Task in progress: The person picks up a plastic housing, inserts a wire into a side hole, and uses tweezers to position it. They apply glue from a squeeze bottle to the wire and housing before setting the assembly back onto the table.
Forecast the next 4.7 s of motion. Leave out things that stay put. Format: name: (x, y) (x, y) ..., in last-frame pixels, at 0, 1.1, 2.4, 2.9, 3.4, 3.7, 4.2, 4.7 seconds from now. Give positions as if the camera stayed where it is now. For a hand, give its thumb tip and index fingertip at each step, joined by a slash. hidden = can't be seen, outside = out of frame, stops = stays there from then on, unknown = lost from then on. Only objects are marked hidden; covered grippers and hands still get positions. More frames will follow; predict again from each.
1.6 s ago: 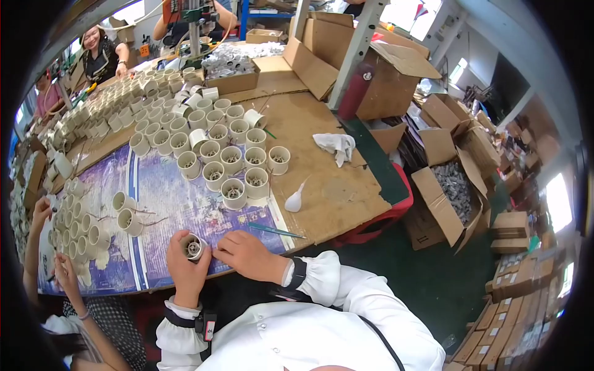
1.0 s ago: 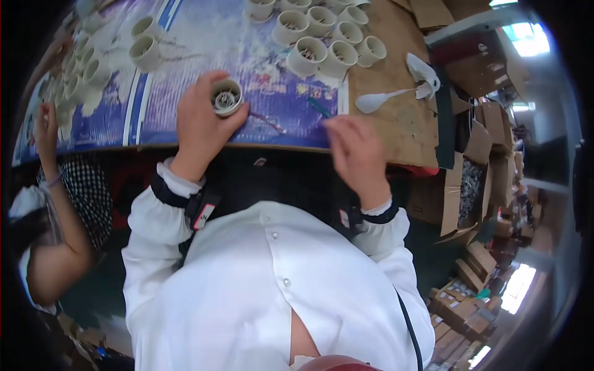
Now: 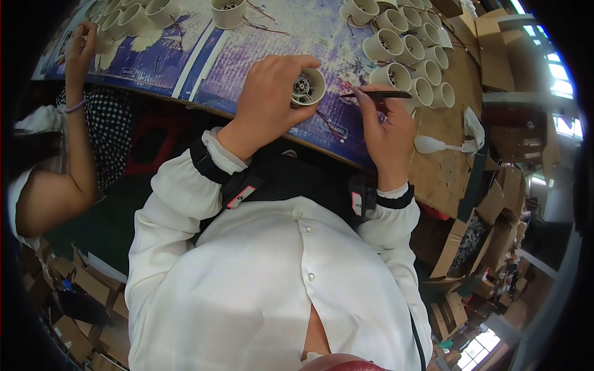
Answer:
cream plastic housing with wires: (307, 87) hidden hidden (306, 88) (306, 87) (306, 87) (290, 79) (279, 73)
dark teal tweezers: (378, 95) (354, 75) hidden (347, 87) (353, 85) (347, 88) (397, 117) (375, 124)
right hand: (358, 95)/(361, 86) (334, 80)/(336, 73) unknown

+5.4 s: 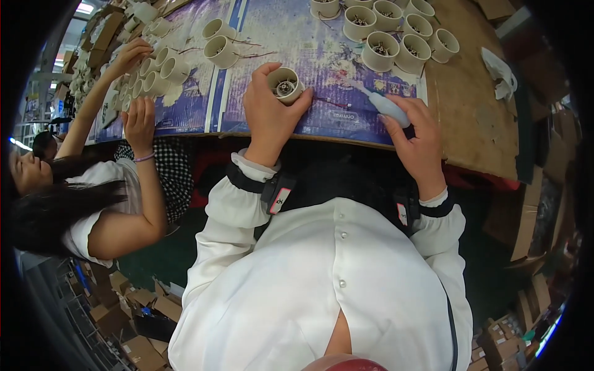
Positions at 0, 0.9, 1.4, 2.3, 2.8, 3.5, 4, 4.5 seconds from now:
cream plastic housing with wires: (285, 85) (287, 86) (296, 88) (299, 88) hidden hidden hidden hidden
white glue squeeze bottle: (388, 109) (376, 116) (373, 117) (372, 120) (368, 119) (363, 118) stops
left hand: (310, 92)/(278, 67) (313, 97)/(279, 67) (315, 97)/(287, 68) (316, 98)/(290, 69) unknown
right hand: (387, 116)/(392, 97) (378, 125)/(380, 107) (380, 124)/(381, 108) (383, 130)/(386, 113) unknown

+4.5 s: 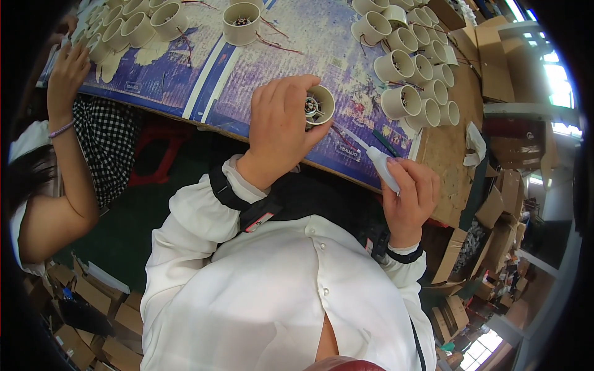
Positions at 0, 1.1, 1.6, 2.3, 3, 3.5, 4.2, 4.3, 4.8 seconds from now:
cream plastic housing with wires: (401, 102) (401, 102) (401, 102) (398, 96) (319, 100) (333, 126) (323, 111) stops
white glue squeeze bottle: (382, 168) (445, 163) (441, 169) (448, 178) stops
right hand: (385, 172)/(391, 161) (439, 169)/(438, 157) (433, 164)/(439, 160) (443, 188)/(463, 183) (349, 131)/(366, 105) (348, 131)/(353, 123) (351, 127)/(350, 118) stops

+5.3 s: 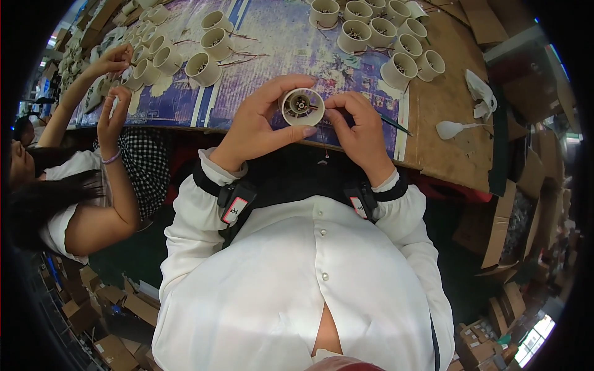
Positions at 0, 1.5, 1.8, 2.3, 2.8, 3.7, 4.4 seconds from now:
cream plastic housing with wires: (303, 109) (300, 105) (297, 102) (292, 102) (295, 100) (288, 98) (299, 99)
dark teal tweezers: (389, 122) (389, 122) (389, 122) (389, 122) (389, 122) (389, 122) (360, 91)
left hand: (307, 129)/(309, 80) (310, 125)/(307, 84) (306, 120)/(305, 79) (291, 103)/(300, 77) (291, 87)/(304, 74) (308, 111)/(292, 77) (310, 110)/(300, 78)
right hand: (328, 112)/(327, 104) (323, 116)/(325, 109) (321, 116)/(324, 108) (321, 118)/(318, 110) (330, 129)/(319, 116) (327, 131)/(315, 119) (380, 107)/(377, 95)

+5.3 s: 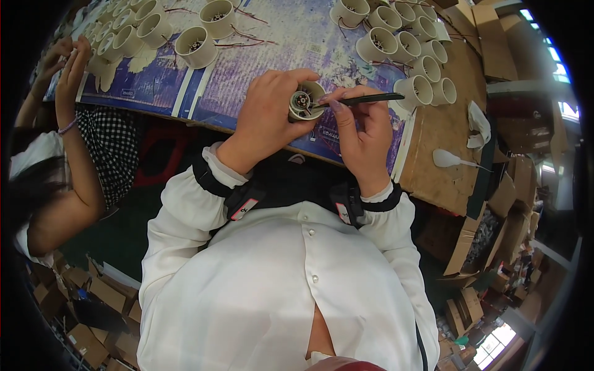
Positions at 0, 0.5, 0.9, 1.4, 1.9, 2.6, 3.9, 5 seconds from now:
dark teal tweezers: (359, 100) (349, 99) (348, 100) (355, 102) (347, 102) (347, 101) (351, 97) (352, 99)
right hand: (333, 105)/(344, 93) (323, 106)/(331, 95) (322, 106)/(330, 95) (324, 107)/(331, 96) (321, 105)/(328, 96) (320, 106)/(328, 95) (323, 104)/(331, 94) (325, 100)/(333, 93)

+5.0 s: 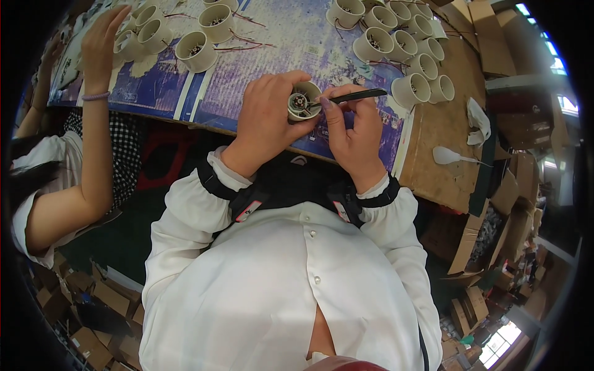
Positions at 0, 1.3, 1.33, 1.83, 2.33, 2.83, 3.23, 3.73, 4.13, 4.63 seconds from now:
cream plastic housing with wires: (303, 101) (303, 101) (303, 101) (304, 102) (304, 103) (305, 103) (305, 103) (306, 104) (304, 99) (279, 74)
dark teal tweezers: (348, 97) (348, 93) (346, 94) (348, 98) (348, 98) (349, 98) (348, 99) (349, 103) (358, 101) (396, 135)
left hand: (312, 115)/(308, 78) (312, 114)/(308, 78) (312, 114)/(308, 78) (312, 115)/(309, 81) (312, 115)/(309, 81) (312, 116)/(309, 81) (312, 116)/(309, 80) (312, 118)/(310, 82) (310, 114)/(305, 77) (295, 86)/(276, 52)
right hand: (323, 101)/(332, 93) (324, 100)/(330, 91) (323, 100)/(329, 92) (325, 102)/(332, 93) (325, 103)/(332, 95) (326, 104)/(333, 95) (325, 104)/(332, 94) (325, 107)/(328, 100) (336, 104)/(337, 96) (409, 153)/(410, 147)

